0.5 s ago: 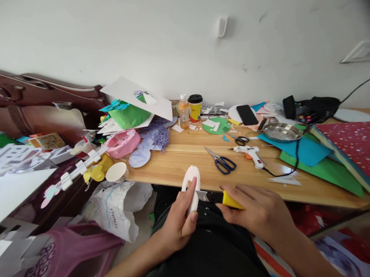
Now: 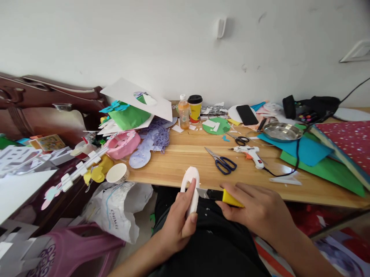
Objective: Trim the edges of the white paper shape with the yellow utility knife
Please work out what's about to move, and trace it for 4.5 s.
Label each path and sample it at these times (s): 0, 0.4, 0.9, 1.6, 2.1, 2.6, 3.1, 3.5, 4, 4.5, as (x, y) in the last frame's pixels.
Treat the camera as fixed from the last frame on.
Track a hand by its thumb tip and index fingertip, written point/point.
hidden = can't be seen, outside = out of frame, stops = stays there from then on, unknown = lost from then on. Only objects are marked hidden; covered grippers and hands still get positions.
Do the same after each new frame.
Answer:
white paper shape: (191, 188) (191, 189) (194, 192) (193, 193) (193, 192) (196, 193) (192, 191) (187, 188) (187, 188) (191, 191)
yellow utility knife: (225, 197) (227, 198) (228, 199) (224, 198) (228, 195) (225, 192) (219, 197) stops
left hand: (197, 217)/(194, 181) (198, 220)/(194, 182) (200, 226)/(198, 187) (202, 229)/(199, 190) (203, 228)/(199, 190) (203, 228)/(201, 191) (202, 208)/(193, 179) (200, 201)/(187, 172) (202, 201)/(189, 173) (202, 204)/(193, 176)
right hand: (220, 198)/(222, 188) (221, 198)/(224, 188) (223, 198)/(225, 189) (221, 198)/(225, 189) (221, 194)/(225, 186) (221, 193)/(224, 183) (214, 199)/(216, 188) stops

